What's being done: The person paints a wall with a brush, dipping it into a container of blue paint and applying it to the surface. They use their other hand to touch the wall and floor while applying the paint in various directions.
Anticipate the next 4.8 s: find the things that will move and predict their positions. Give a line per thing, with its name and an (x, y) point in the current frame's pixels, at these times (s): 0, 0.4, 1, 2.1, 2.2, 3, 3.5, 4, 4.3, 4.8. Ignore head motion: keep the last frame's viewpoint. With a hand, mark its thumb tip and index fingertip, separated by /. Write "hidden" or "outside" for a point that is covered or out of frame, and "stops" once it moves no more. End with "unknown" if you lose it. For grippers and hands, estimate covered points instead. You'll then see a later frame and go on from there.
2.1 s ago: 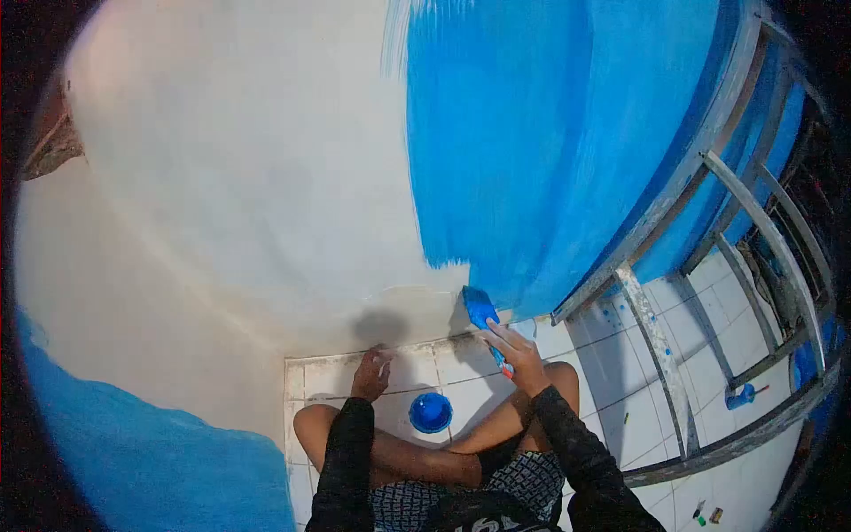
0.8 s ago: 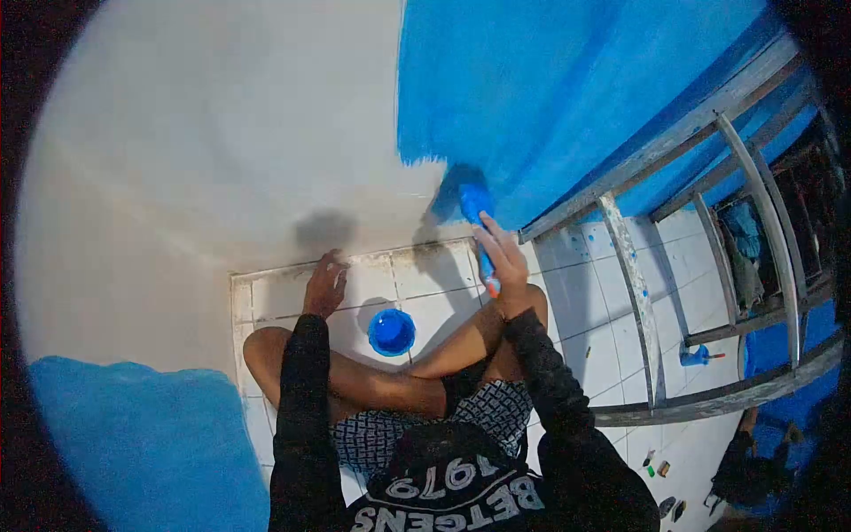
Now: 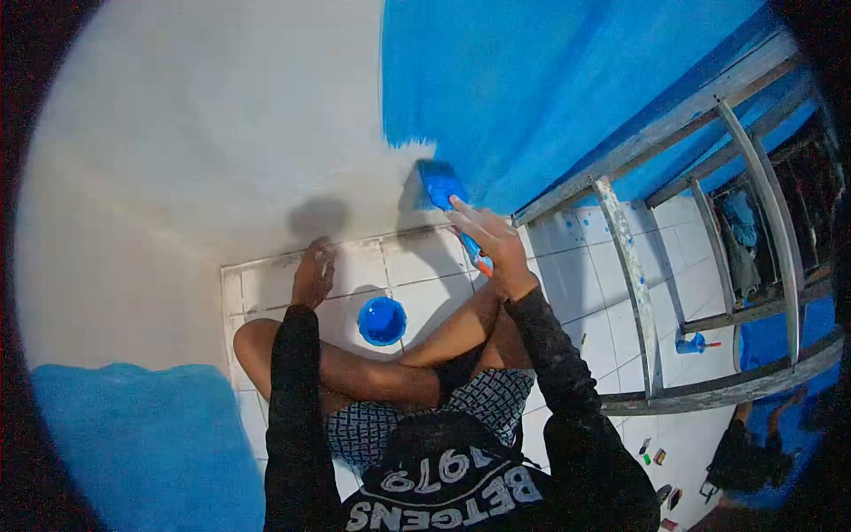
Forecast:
blue paintbrush with orange-tipped handle: (455, 213) (443, 214) (454, 177) (434, 204) (429, 223) (433, 216) (440, 154) (429, 228) (430, 199) (419, 213)
right hand: (477, 246)/(452, 211) (456, 236)/(438, 214) (466, 219)/(450, 192) (450, 241)/(431, 214) (447, 257)/(428, 228) (448, 248)/(429, 224) (460, 191)/(432, 155) (442, 256)/(421, 232) (446, 236)/(426, 207) (433, 245)/(413, 224)

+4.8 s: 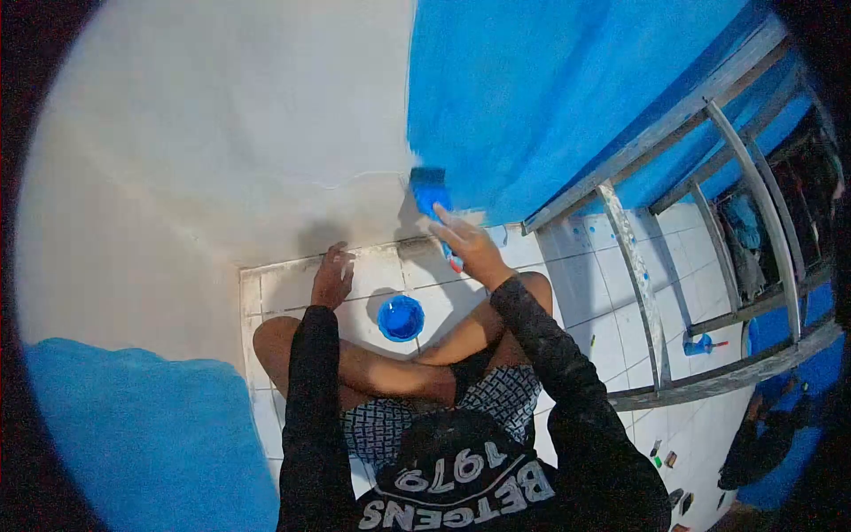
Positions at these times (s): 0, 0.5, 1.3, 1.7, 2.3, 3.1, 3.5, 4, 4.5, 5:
blue paintbrush with orange-tipped handle: (437, 214) (442, 175) (427, 224) (433, 171) (432, 189) (424, 210) (423, 229) (418, 237) (434, 218) (426, 243)
right hand: (450, 244)/(432, 223) (451, 207)/(435, 177) (426, 237)/(426, 222) (427, 187)/(425, 169) (431, 208)/(429, 193) (424, 226)/(423, 214) (422, 248)/(420, 232) (422, 263)/(413, 238) (432, 242)/(431, 224) (429, 266)/(425, 250)

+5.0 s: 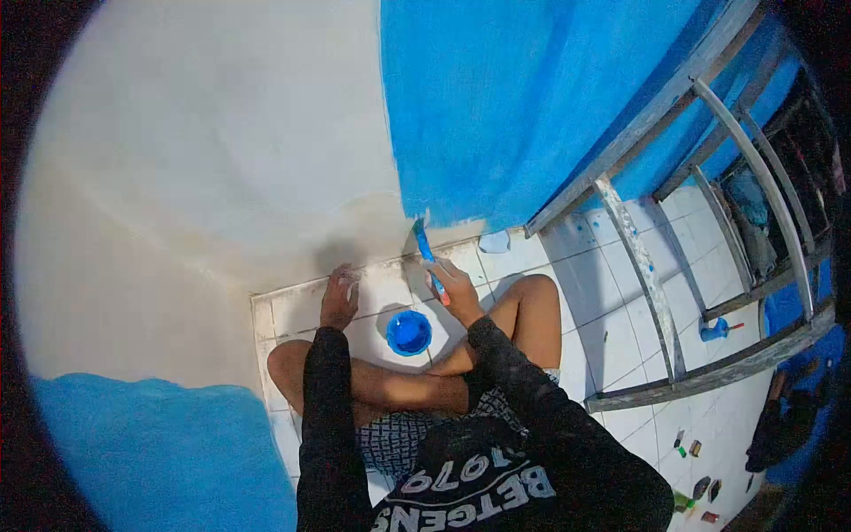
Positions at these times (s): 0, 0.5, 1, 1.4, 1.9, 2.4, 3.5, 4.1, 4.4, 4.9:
blue paintbrush with orange-tipped handle: (427, 257) (428, 254) (425, 254) (442, 246) (439, 262) (440, 264) (450, 248) (501, 149) (481, 214) outside
left hand: (354, 287)/(353, 279) (356, 288)/(356, 278) (355, 288)/(359, 279) (357, 286)/(361, 277) (355, 289)/(359, 280) (357, 290)/(359, 281) (356, 291)/(357, 284) (354, 279)/(353, 259) stops
right hand: (433, 279)/(427, 264) (429, 276)/(424, 257) (426, 274)/(422, 257) (444, 262)/(441, 251) (438, 281)/(436, 268) (439, 277)/(437, 267) (450, 268)/(450, 256) (507, 157)/(513, 139) (483, 217)/(487, 205) outside

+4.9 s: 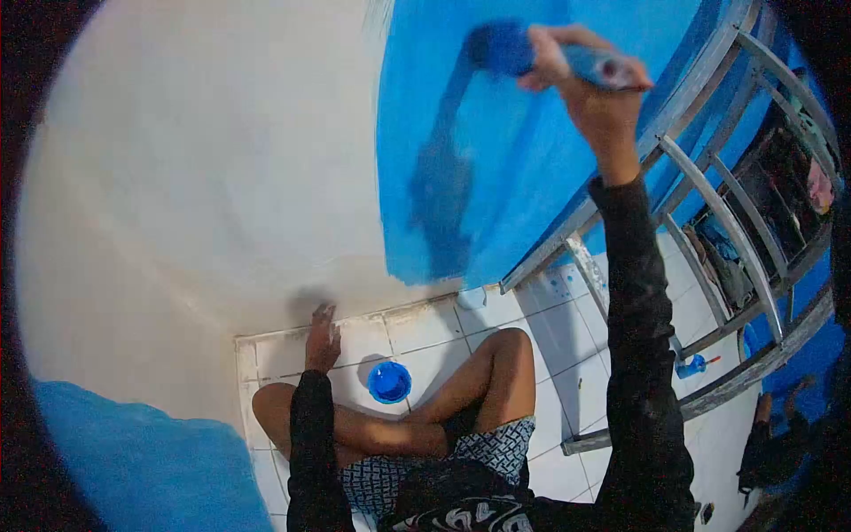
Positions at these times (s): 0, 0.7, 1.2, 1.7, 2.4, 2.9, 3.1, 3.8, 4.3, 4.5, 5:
blue paintbrush with orange-tipped handle: (545, 56) (467, 251) outside (519, 43) (475, 123) (437, 227) (458, 78) (421, 260) (482, 58) (501, 93) (483, 255)
right hand: (533, 54)/(532, 39) (479, 264)/(456, 249) (536, 1)/outside (534, 54)/(507, 27) (486, 153)/(468, 117) (453, 245)/(430, 222) (467, 100)/(445, 70) (435, 279)/(414, 258) (466, 67)/(465, 33) (511, 112)/(494, 77) (494, 274)/(479, 250)

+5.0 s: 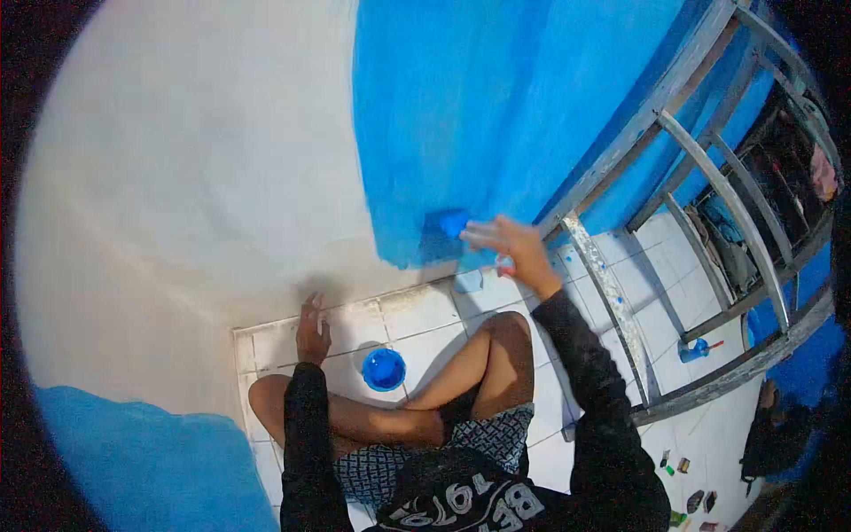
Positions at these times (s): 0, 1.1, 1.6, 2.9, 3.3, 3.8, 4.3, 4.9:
blue paintbrush with orange-tipped handle: (472, 237) (472, 262) (431, 319) (398, 363) (425, 351) (427, 353) (405, 383) (443, 291)
left hand: (323, 319)/(321, 296) (312, 308)/(320, 317) (313, 319)/(307, 315) (319, 309)/(309, 288) stops
right hand: (484, 257)/(469, 232) (484, 288)/(467, 264) (438, 330)/(439, 314) (391, 365)/(397, 359) (429, 341)/(437, 343) (424, 347)/(430, 348) (428, 403)/(403, 391) (472, 290)/(461, 288)

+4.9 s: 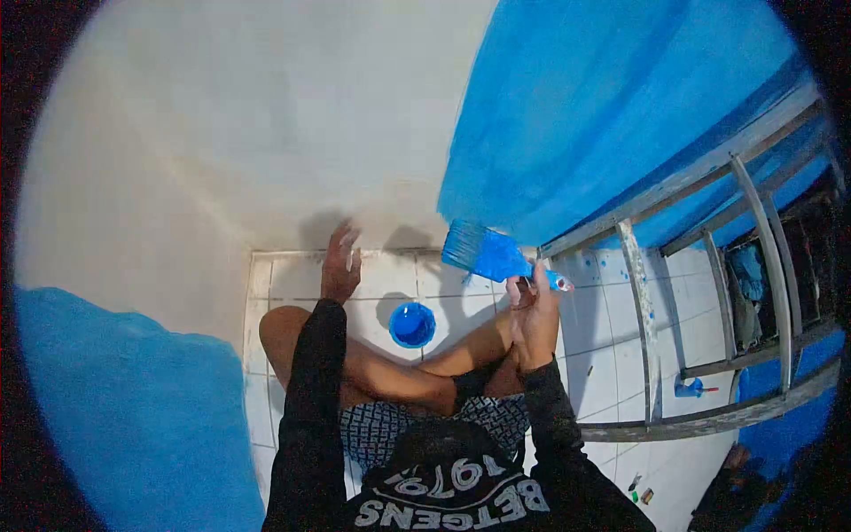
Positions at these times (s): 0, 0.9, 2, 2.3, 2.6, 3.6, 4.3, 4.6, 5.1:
blue paintbrush with orange-tipped handle: (507, 259) (501, 90) outside (470, 123) (527, 1) outside (546, 7) (501, 68) (527, 7)
left hand: (356, 252)/(358, 229) (371, 222)/(367, 182) (362, 246)/(357, 209) stops
right hand: (538, 266)/(524, 262) (488, 85)/(513, 73) outside (464, 116)/(473, 112) outside outside outside (490, 64)/(502, 55) outside

